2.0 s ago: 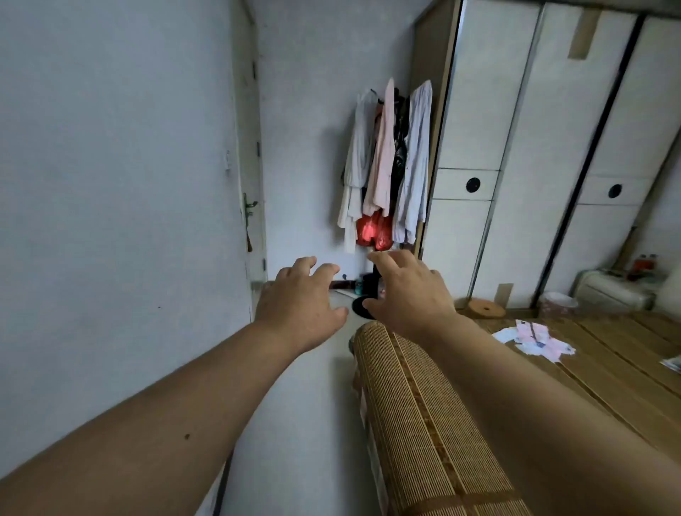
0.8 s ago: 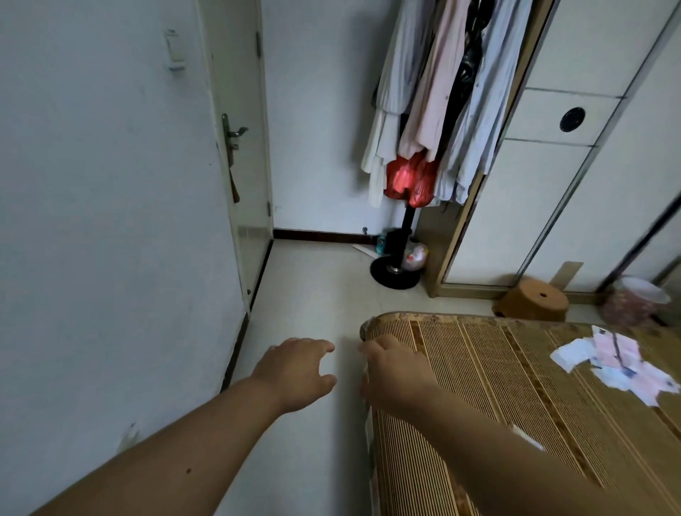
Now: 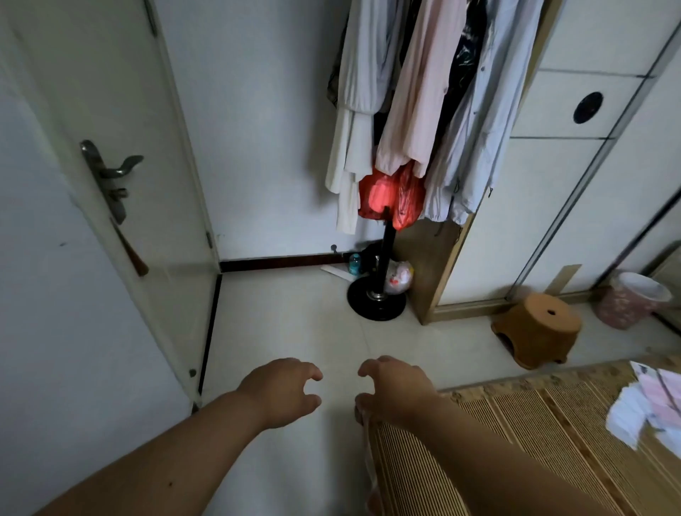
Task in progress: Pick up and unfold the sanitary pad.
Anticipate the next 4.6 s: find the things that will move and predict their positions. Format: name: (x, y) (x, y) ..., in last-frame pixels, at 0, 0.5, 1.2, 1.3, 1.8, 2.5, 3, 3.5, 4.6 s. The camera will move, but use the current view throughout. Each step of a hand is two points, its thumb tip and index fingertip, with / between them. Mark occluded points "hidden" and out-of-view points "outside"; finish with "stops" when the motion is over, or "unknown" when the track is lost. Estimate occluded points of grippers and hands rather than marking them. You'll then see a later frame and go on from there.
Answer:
left hand: (321, 396)/(322, 369) (356, 261)/(358, 252) (428, 224)/(437, 224) (454, 224)/(463, 226) (564, 225)/(572, 229) outside outside outside outside
right hand: (356, 395)/(358, 367) (365, 273)/(368, 263) (441, 234)/(449, 230) (467, 236)/(475, 232) (576, 244)/(583, 245) outside outside outside outside

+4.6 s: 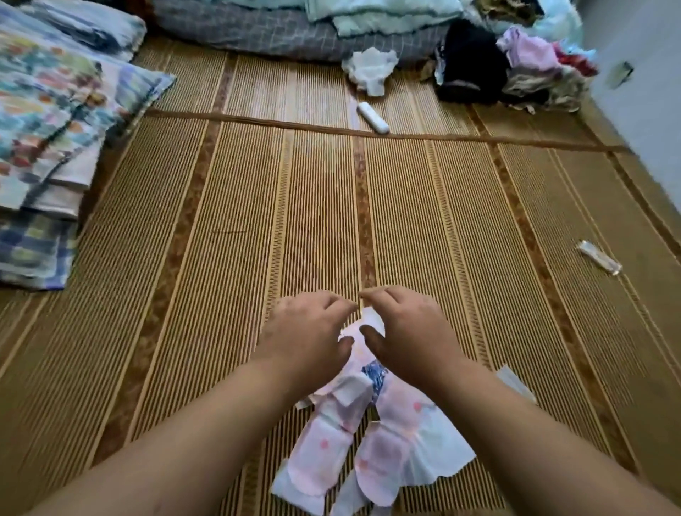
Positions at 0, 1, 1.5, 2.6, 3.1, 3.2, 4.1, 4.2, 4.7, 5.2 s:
pink floral pad with white flaps: (332, 428) (332, 428) (332, 428) (325, 428) (306, 394) (316, 393) (357, 433) (351, 428) (352, 418) (350, 406)
left hand: (355, 331)/(357, 295) outside/(346, 499) outside/(328, 470) (311, 457)/(326, 431) (252, 398)/(262, 386) (258, 406)/(269, 387) (296, 428)/(319, 410) (308, 462)/(330, 413) (317, 467)/(324, 410) (271, 408)/(286, 403)
right hand: (361, 325)/(359, 290) outside/(389, 486) (357, 515)/(357, 468) (328, 445)/(328, 458) (350, 424)/(344, 435) (363, 411)/(352, 428) (383, 457)/(378, 458) (380, 460)/(359, 439) (396, 453)/(370, 424) (394, 407)/(393, 405)

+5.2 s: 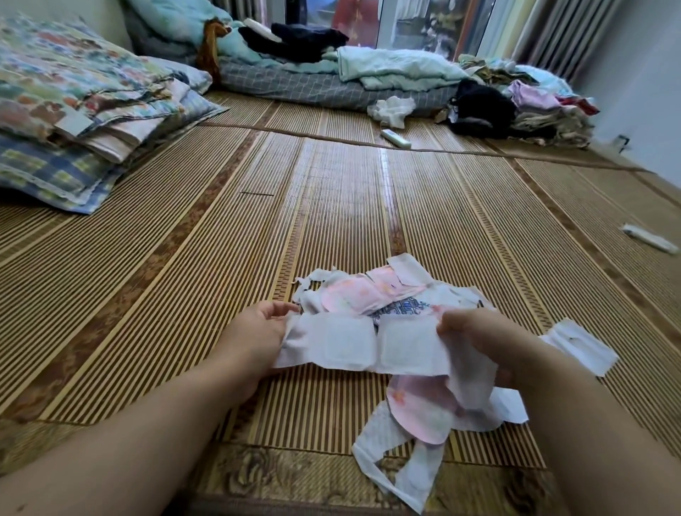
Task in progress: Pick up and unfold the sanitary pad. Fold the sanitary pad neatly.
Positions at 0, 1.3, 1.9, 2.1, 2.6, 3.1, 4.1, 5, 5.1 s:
pink floral pad with white flaps: (377, 344) (358, 351) (376, 352) (375, 353) (374, 357) (336, 359) (200, 293) stops
pink floral pad with white flaps: (422, 404) (422, 404) (422, 404) (422, 404) (422, 404) (422, 404) (422, 404) (415, 387) (403, 365)
left hand: (285, 318)/(304, 312) (276, 304)/(277, 333) (326, 336)/(305, 317) (333, 343)/(302, 329) (330, 347)/(325, 350) (318, 320)/(327, 337) (163, 294)/(149, 270) (393, 408)/(403, 354) (396, 405)/(400, 317)
right hand: (434, 327)/(431, 335) (413, 348)/(398, 334) (431, 334)/(431, 322) (411, 360)/(436, 362) (425, 365)/(430, 360) (342, 344)/(336, 330) (405, 336)/(400, 316) (391, 395)/(401, 411) (401, 347)/(415, 363)

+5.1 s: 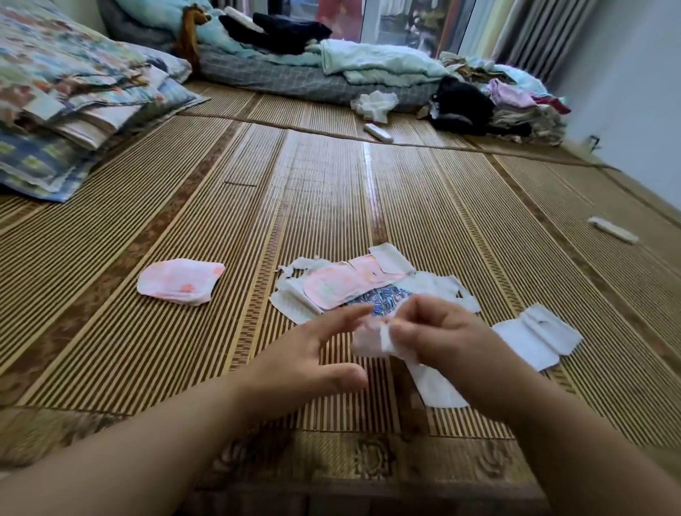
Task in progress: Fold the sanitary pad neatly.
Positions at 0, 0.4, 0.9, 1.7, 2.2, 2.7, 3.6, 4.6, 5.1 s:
pink floral pad with white flaps: (381, 338) (377, 299) (343, 328) (336, 338) (337, 339) (356, 342) (353, 345) (346, 340) (305, 359)
left hand: (375, 377)/(380, 298) (357, 360)/(360, 348) (284, 334)/(288, 326) (287, 339)/(292, 329) (288, 338)/(291, 329) (260, 333)/(266, 322) (325, 321)/(330, 305) (289, 348)/(288, 343) (280, 331)/(289, 329)
right hand: (380, 326)/(393, 339) (466, 178)/(446, 191) (446, 296)/(428, 300) (394, 316)/(393, 324) (397, 330)/(398, 340) (426, 314)/(420, 321) (412, 317)/(397, 311) (391, 305)/(399, 314) (306, 340)/(302, 330)

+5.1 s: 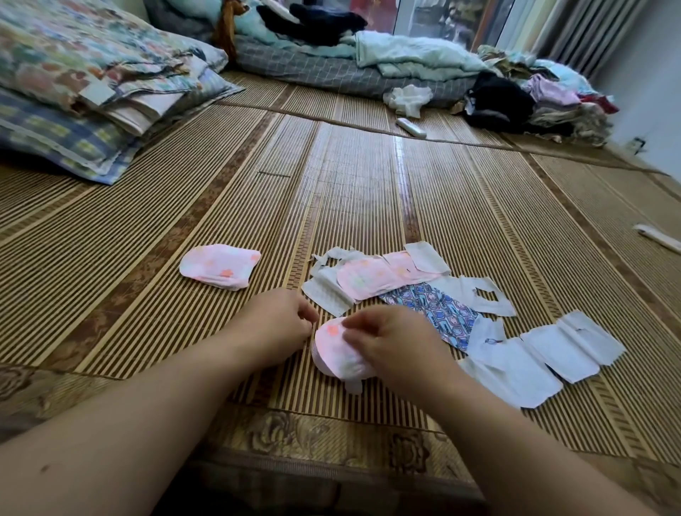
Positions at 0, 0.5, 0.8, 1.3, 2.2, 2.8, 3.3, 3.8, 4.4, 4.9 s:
pink floral pad with white flaps: (340, 349) (355, 332) (330, 263) (227, 254) (218, 260) stops
pink floral pad with white flaps: (379, 273) (379, 273) (379, 273) (379, 273) (379, 265) (370, 220) (389, 314) (357, 340) (369, 341) (370, 339)
left hand: (315, 320)/(323, 319) (346, 354)/(335, 331) (309, 263)/(317, 264) (207, 250)/(194, 249) (337, 312)/(337, 270) (362, 287)/(364, 272) (311, 322)/(314, 327) (286, 328)/(294, 312) (355, 296)/(353, 290) (333, 350)/(313, 334)
right hand: (343, 331)/(338, 321) (364, 334)/(373, 314) (364, 291)/(374, 262) (404, 290)/(407, 274) (335, 285)/(339, 284) (440, 61)/(411, 57) (504, 270)/(483, 260) (399, 317)/(397, 329) (408, 334)/(396, 325) (406, 332)/(431, 343)

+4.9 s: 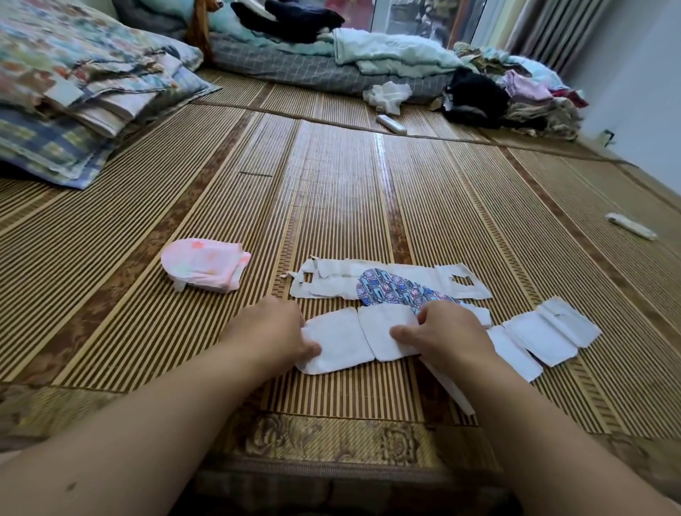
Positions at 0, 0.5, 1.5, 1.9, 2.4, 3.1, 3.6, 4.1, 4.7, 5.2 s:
pink floral pad with white flaps: (358, 335) (335, 330) (320, 321) (322, 315) (328, 287) (217, 255) (207, 256) stops
blue patterned pad with white flaps: (402, 291) (402, 291) (402, 291) (402, 291) (402, 291) (402, 291) (402, 291) (396, 288) (404, 284) (380, 306)
left hand: (322, 348)/(301, 333) (308, 321)/(308, 324) (305, 316)/(313, 325) (325, 300)/(322, 327) (299, 269)/(310, 285) (171, 237)/(164, 223) (302, 280)/(302, 253) (363, 333)/(370, 309) (361, 330)/(365, 287) (372, 295)/(362, 294)
right hand: (393, 326)/(418, 336) (340, 306)/(339, 317) (325, 312)/(323, 306) (306, 349)/(300, 344) (334, 303)/(363, 268) (245, 253)/(253, 237) (395, 306)/(402, 284) (404, 303)/(408, 308) (411, 293)/(416, 294) (406, 290)/(405, 290)

